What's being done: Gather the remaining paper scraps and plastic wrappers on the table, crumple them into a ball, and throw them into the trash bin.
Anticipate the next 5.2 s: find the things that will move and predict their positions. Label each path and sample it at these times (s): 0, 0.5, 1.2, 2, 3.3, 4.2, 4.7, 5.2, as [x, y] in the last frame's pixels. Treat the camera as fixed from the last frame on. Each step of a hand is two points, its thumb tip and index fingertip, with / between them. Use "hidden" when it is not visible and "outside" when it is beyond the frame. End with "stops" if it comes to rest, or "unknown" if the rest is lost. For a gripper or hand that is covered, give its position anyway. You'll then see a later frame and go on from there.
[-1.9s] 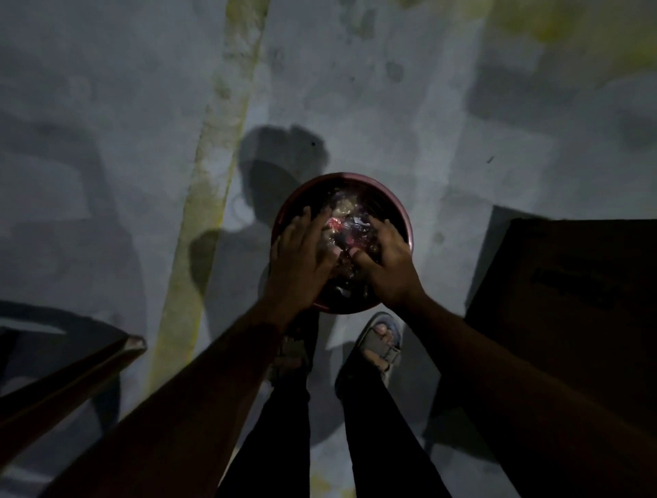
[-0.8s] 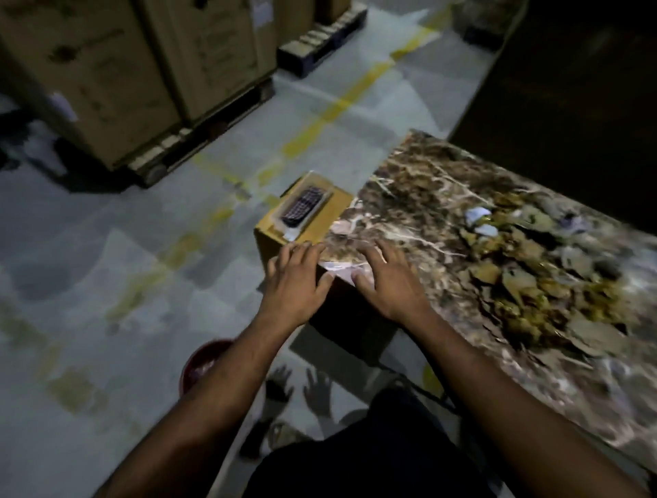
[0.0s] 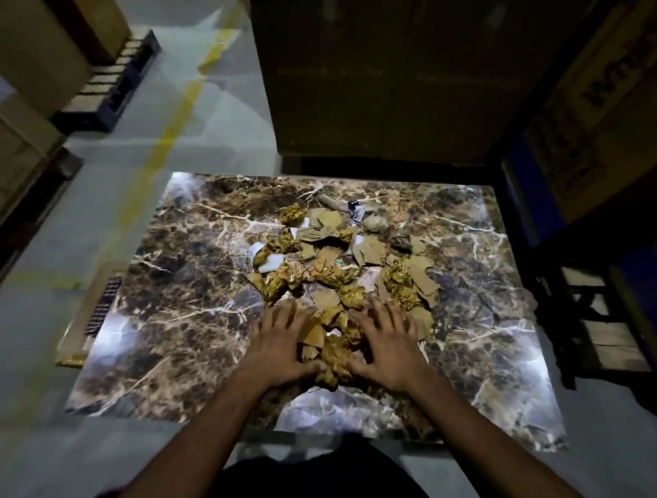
bunch of crumpled yellow-brown paper scraps: [334, 334] [324, 334] [315, 311] [326, 306] [329, 327] [332, 324] [330, 308] [338, 286]
left hand: [326, 364]/[313, 306] [317, 341]/[311, 305] [304, 303]/[311, 305] [317, 288]/[324, 278] [305, 344]/[288, 301] [319, 297]/[333, 289] [313, 276]/[331, 272] [318, 259]/[331, 238]
right hand: [343, 356]/[353, 306] [315, 360]/[334, 314] [310, 296]/[321, 279] [324, 279]/[323, 297] [392, 295]/[391, 295] [337, 297]/[331, 286] [337, 281]/[333, 265] [347, 263]/[335, 264]

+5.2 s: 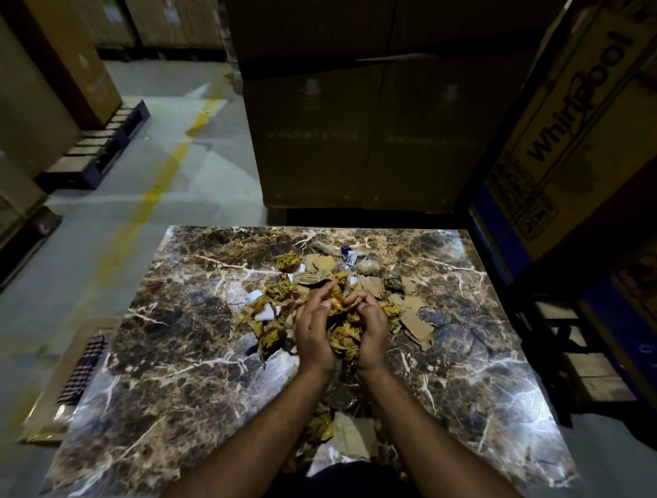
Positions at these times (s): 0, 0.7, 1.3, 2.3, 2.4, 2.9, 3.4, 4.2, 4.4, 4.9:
bunch of crumpled yellow-brown paper scraps: [344, 327] [372, 317] [358, 311] [342, 300] [343, 299] [347, 299] [199, 400] outside outside outside
left hand: [328, 300]/[337, 280] [347, 278]/[358, 264] [307, 281]/[323, 273] [326, 274]/[339, 269] [330, 274]/[341, 267] [338, 270]/[333, 258] [176, 377]/[171, 364] outside outside outside
right hand: [355, 302]/[342, 304] [358, 293]/[358, 291] [370, 288]/[375, 289] [354, 278]/[359, 271] [355, 277]/[357, 269] [348, 273]/[346, 275] [197, 354]/[190, 369] outside outside outside

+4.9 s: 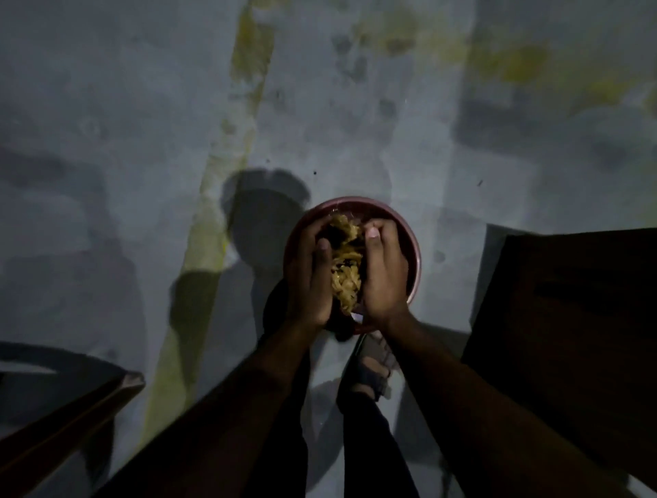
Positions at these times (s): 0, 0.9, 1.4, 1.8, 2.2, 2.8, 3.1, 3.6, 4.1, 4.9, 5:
left hand: [321, 233]/[329, 216] [346, 297]/[338, 252] [347, 293]/[329, 251] [343, 296]/[331, 230] unknown
right hand: [372, 228]/[361, 235] [337, 289]/[346, 251] [349, 277]/[353, 243] [356, 279]/[367, 229] unknown

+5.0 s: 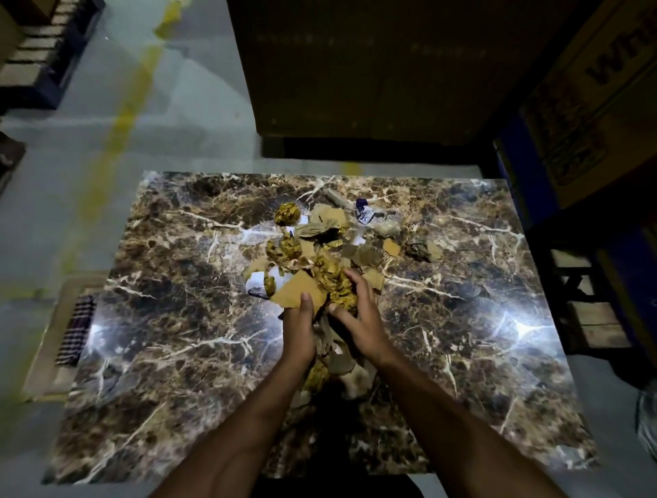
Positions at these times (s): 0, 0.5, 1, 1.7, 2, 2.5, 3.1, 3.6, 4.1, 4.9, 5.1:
bunch of yellow paper wads and cardboard scraps: [321, 287] [334, 283] [342, 286] [368, 323] [375, 338] [361, 330] [359, 327] [369, 283] [362, 253] [200, 362] outside
left hand: [304, 284]/[315, 293] [328, 288]/[317, 273] [347, 291]/[337, 269] [336, 391]/[322, 324] [340, 383]/[327, 329] [359, 342]/[344, 300] [369, 314]/[367, 301] [381, 286]/[378, 266] [341, 256]/[346, 221] [181, 366]/[182, 345] outside
right hand: [330, 302]/[342, 269] [333, 287]/[351, 263] [335, 284]/[349, 265] [376, 322]/[394, 305] [392, 342]/[410, 325] [374, 331]/[384, 307] [374, 305]/[369, 290] [384, 266]/[401, 245] [336, 263]/[352, 225] [182, 354]/[169, 332] outside

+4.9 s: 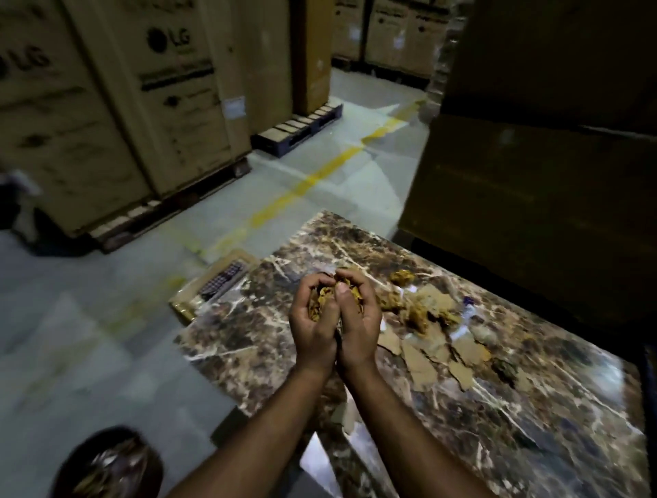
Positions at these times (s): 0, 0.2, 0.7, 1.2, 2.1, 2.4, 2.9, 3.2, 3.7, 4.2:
bunch of yellow paper wads and cardboard scraps: [333, 303] [228, 313] outside [30, 472] [104, 474] [112, 476] stops
left hand: [336, 289]/[337, 283] [222, 299]/[228, 292] outside [7, 473]/[20, 466] [119, 485]/[103, 473] [126, 482]/[111, 475] [66, 497]/[52, 486] [2, 496]/outside [90, 454]/[93, 393] [343, 456]/[340, 408]
right hand: [340, 283]/[333, 274] [225, 294]/[221, 283] outside [26, 466]/[34, 460] [115, 486]/[97, 467] [124, 484]/[105, 469] [72, 488]/[63, 464] [23, 480]/[32, 444] [115, 430]/[147, 384] [358, 457]/[384, 421]

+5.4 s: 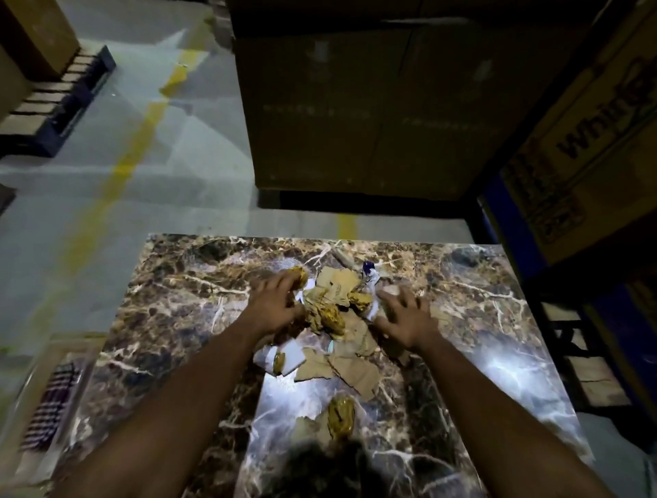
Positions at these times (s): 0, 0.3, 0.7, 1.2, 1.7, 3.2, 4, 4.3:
bunch of plastic wrappers and cardboard scraps: [349, 285] [349, 285] [341, 286] [351, 304] [357, 340] [333, 329] [385, 322] [310, 374]
crumpled yellow paper ball: [296, 277] [313, 292] [312, 294] [310, 296] [308, 298] [308, 298] hidden hidden
left hand: [306, 306]/[297, 273] [319, 305]/[315, 296] [338, 300]/[337, 249] [341, 313]/[344, 289] [335, 340]/[347, 322] [337, 324]/[337, 330] [398, 324]/[394, 300] [305, 384]/[297, 355]
right hand: [372, 315]/[378, 288] [375, 302]/[375, 283] [348, 301]/[343, 272] [372, 309]/[364, 299] [370, 357]/[371, 333] [335, 329]/[332, 320] [399, 327]/[386, 287] [316, 383]/[294, 338]

